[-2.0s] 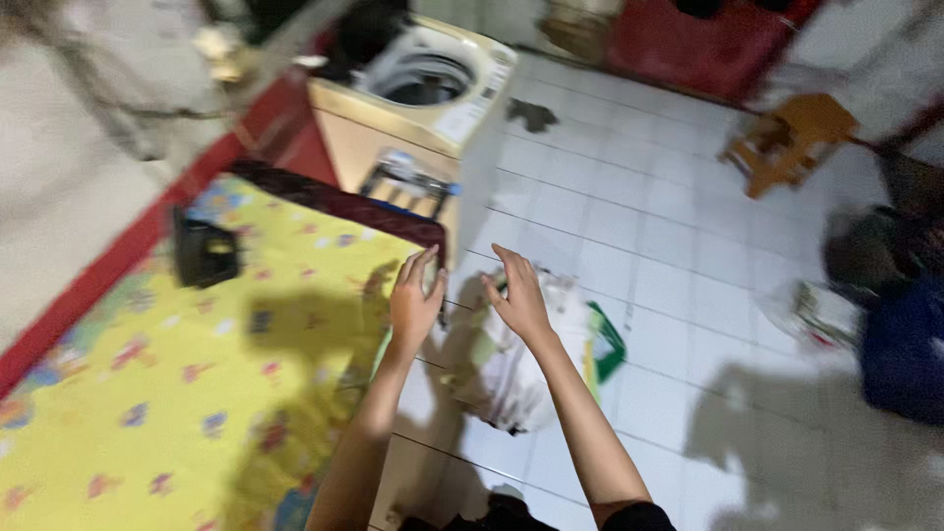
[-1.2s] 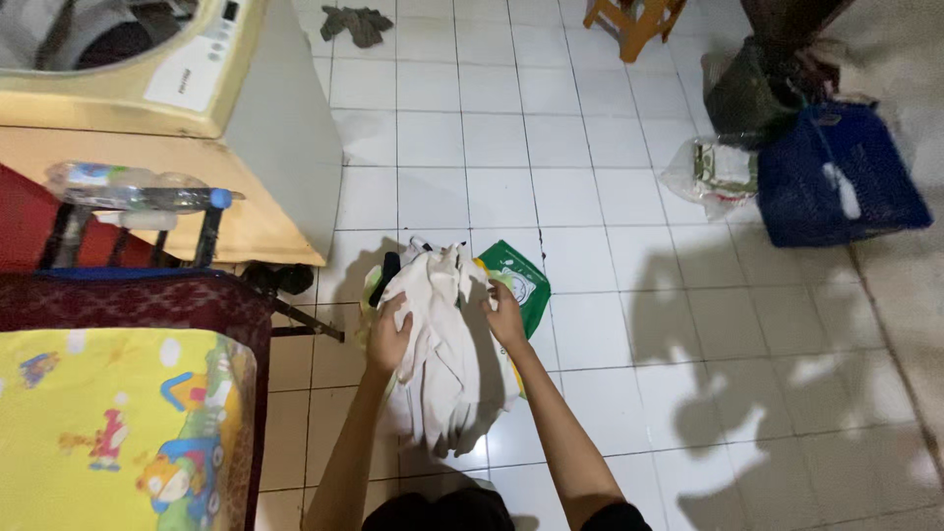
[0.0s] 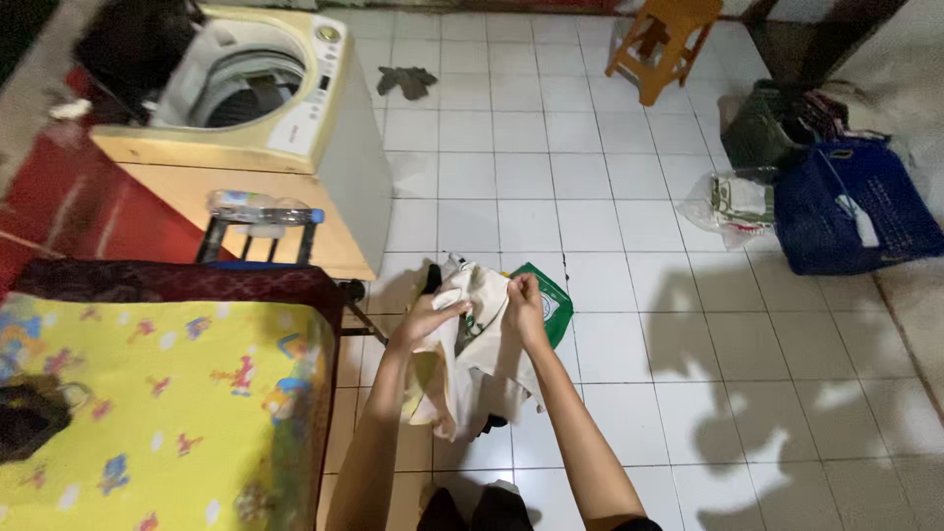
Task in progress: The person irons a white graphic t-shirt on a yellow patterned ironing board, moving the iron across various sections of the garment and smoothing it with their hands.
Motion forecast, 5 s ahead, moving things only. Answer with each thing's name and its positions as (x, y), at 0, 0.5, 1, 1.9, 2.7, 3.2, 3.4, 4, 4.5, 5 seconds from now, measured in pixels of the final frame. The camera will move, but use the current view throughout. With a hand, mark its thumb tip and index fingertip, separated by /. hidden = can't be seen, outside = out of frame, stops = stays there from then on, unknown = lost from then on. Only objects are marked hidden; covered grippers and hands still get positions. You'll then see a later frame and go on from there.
white t-shirt with green print: (472, 347) (406, 337) (295, 394) outside outside outside outside outside outside outside
left hand: (463, 308)/(464, 301) (342, 330)/(335, 307) (130, 526)/outside outside outside outside outside outside outside outside
right hand: (510, 281)/(514, 282) (434, 340)/(422, 317) (326, 387)/(305, 356) outside outside outside outside outside outside (47, 476)/(50, 450)

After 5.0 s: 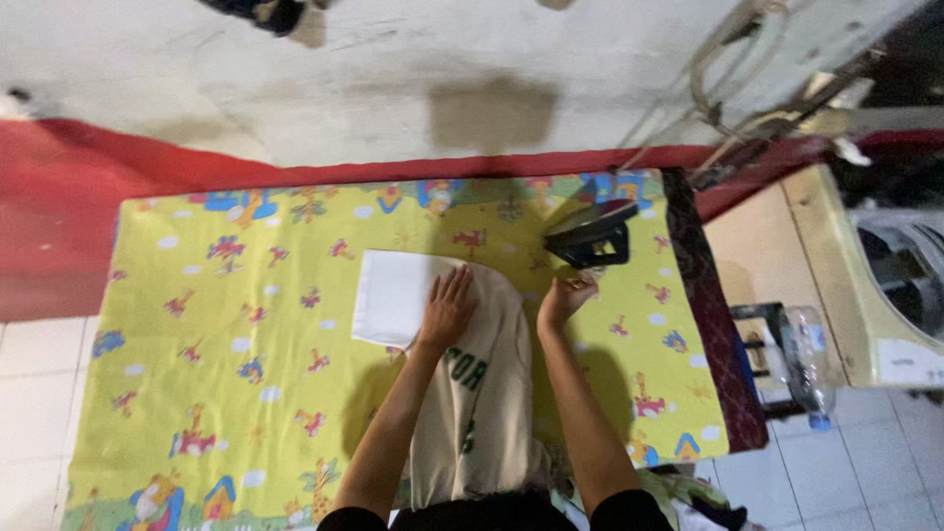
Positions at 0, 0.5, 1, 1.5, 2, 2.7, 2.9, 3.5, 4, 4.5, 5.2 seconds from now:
black clothes iron: (592, 236) (589, 238) (497, 241) (421, 264) (422, 262) (402, 309) (394, 301) (406, 310) (424, 291) (422, 260) (395, 302)
left hand: (475, 302)/(468, 273) (500, 307)/(495, 274) (400, 312)/(381, 281) (353, 335)/(344, 336) (349, 329)/(342, 332) (334, 336)/(332, 337) (333, 338)/(334, 338) (324, 336)/(336, 339) (353, 331)/(346, 331) stops
right hand: (561, 268)/(583, 265) (600, 248)/(607, 243) (478, 241)/(510, 244) (395, 271)/(415, 265) (394, 268)/(415, 263) (383, 324)/(399, 318) (370, 304)/(389, 309) (383, 326)/(402, 323) (402, 307)/(415, 300) (401, 271)/(415, 267) (375, 320)/(388, 315)

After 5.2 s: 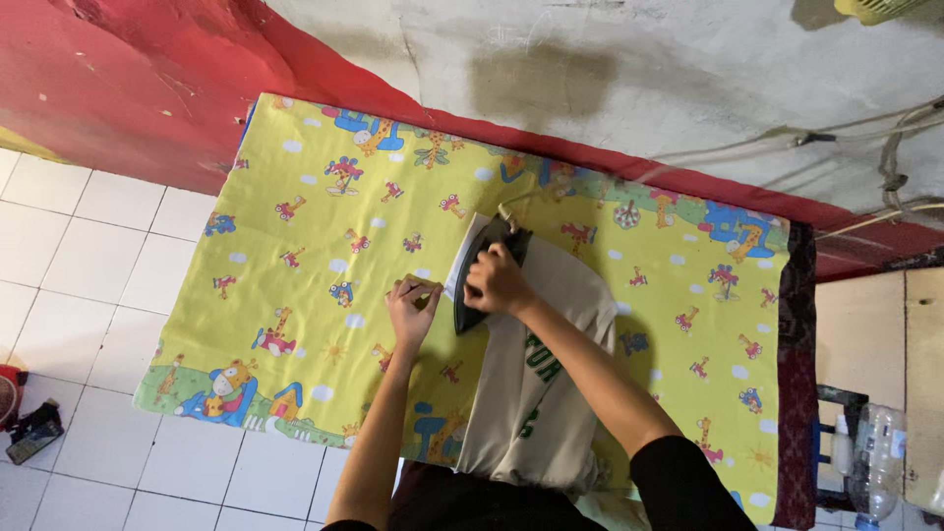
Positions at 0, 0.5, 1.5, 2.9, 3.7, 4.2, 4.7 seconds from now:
white t-shirt with green print: (534, 361) (534, 361) (534, 361) (658, 422) (780, 408) (743, 380) (665, 364)
black clothes iron: (487, 273) (496, 264) (555, 236) (644, 244) stops
left hand: (439, 289)/(434, 288) (435, 289)/(434, 288) (439, 292)/(438, 289) (630, 260)/(619, 247) (594, 290)/(607, 296) (571, 291)/(568, 274) (499, 276)/(493, 263)
right hand: (467, 285)/(481, 284) (474, 275)/(486, 275) (533, 226)/(548, 232) (766, 347)/(781, 350) (665, 420)/(678, 413) (609, 412)/(601, 388) (518, 421)/(516, 392)

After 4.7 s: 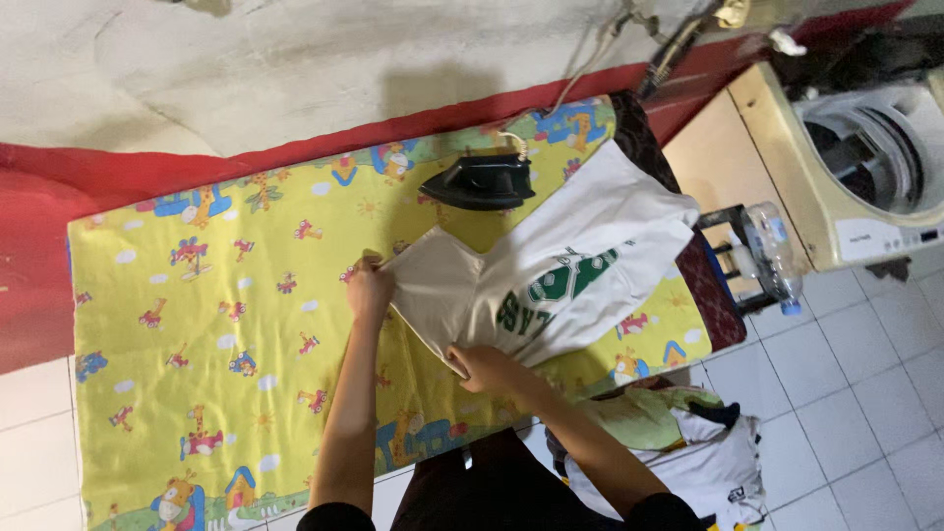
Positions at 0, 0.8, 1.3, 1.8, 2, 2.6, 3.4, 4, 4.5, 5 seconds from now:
black clothes iron: (481, 181) (474, 183) (428, 243) (440, 250) (425, 292) (422, 296) (443, 238) (434, 245) (414, 251) (403, 265)
left hand: (385, 272)/(376, 262) (423, 257)/(407, 252) (354, 277)/(350, 280) (368, 281)/(359, 274) (372, 278)/(366, 274) (374, 277)/(367, 275) (373, 278)/(368, 275) (367, 279)/(364, 275) (334, 280)/(341, 278) (310, 279)/(326, 276)
right hand: (464, 387)/(451, 363) (456, 174)/(474, 159) (409, 269)/(431, 244) (422, 269)/(437, 246) (421, 319)/(431, 292) (420, 324)/(435, 297) (429, 263)/(447, 242) (417, 252)/(442, 240) (393, 254)/(415, 239) (386, 277)/(408, 260)

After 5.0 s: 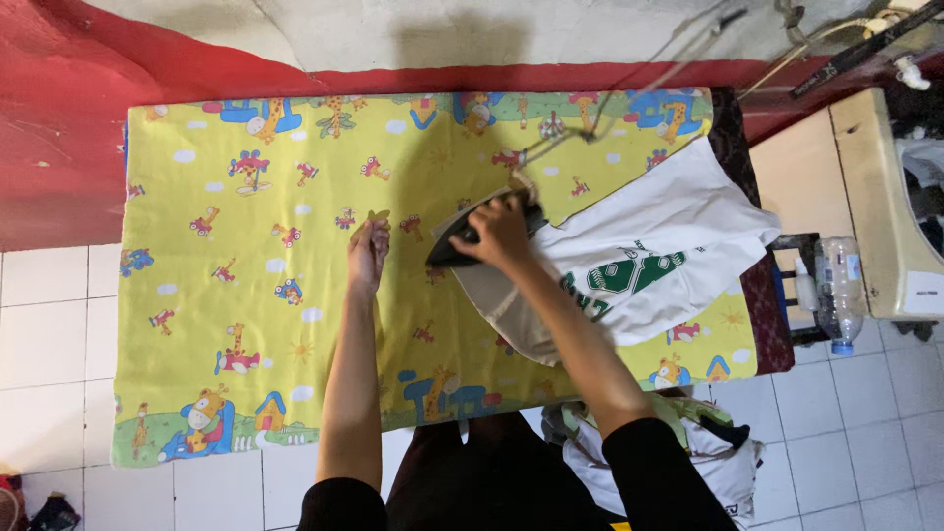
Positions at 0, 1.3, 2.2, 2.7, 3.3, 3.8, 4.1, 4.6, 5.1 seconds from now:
white t-shirt with green print: (619, 263) (619, 263) (619, 263) (619, 263) (622, 272) (652, 297) (640, 304) (612, 359) (626, 368)
black clothes iron: (481, 232) (526, 216) (565, 134) (572, 127) stops
left hand: (369, 222)/(385, 223) (416, 227)/(409, 225) (473, 219)/(465, 211) (505, 260)/(504, 255) (527, 317)/(515, 329) (640, 330)/(636, 296) (618, 312)/(590, 289) (577, 330)/(581, 318) (579, 353)/(573, 326)
right hand: (454, 239)/(479, 227) (493, 228)/(519, 211) (609, 134)/(594, 143) (586, 201)/(590, 189) (543, 350)/(553, 333) (684, 297)/(702, 285) (790, 294)/(803, 282) (684, 282)/(688, 257) (695, 298)/(702, 289)

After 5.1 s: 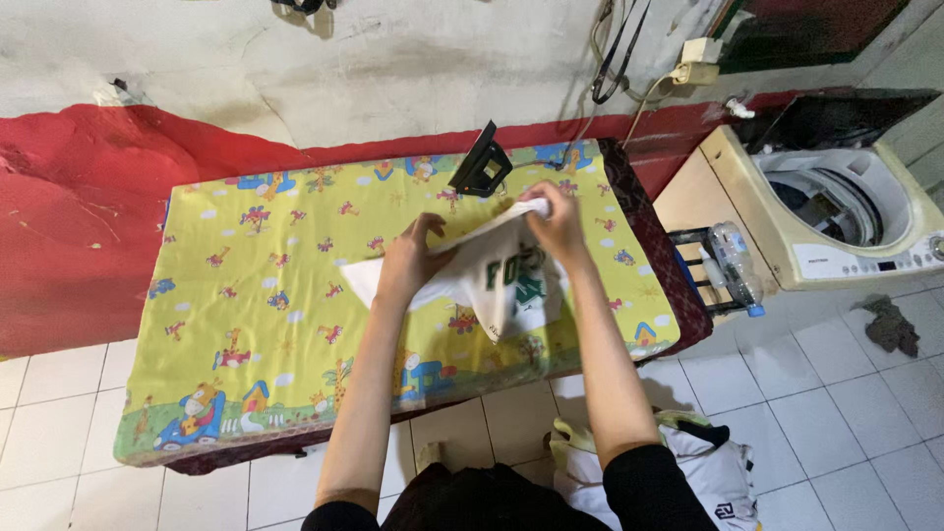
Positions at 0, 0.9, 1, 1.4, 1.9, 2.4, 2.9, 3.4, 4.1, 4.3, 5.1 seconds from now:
white t-shirt with green print: (499, 273) (476, 273) (461, 273) (460, 274) (463, 268) (461, 263) (463, 263) (454, 269) stops
black clothes iron: (481, 164) (481, 164) (481, 164) (481, 164) (481, 164) (481, 164) (481, 164) (481, 164) (403, 167) (377, 208) (375, 222)
left hand: (449, 250)/(437, 226) (348, 261)/(346, 272) (333, 266)/(330, 277) (328, 253)/(327, 265) (340, 255)/(330, 266) (368, 277)/(351, 269) (370, 290)/(353, 268) (398, 267)/(392, 242) (360, 256)/(335, 238) (333, 271)/(315, 262) (355, 291)/(350, 293)
right hand: (526, 207)/(523, 196) (480, 198)/(485, 191) (462, 202)/(464, 198) (436, 202)/(440, 199) (404, 219)/(405, 219) (388, 261)/(384, 240) (384, 271)/(392, 233) (436, 214)/(445, 200) (400, 176)/(410, 168) (371, 231)/(383, 216) (370, 234)/(379, 231)

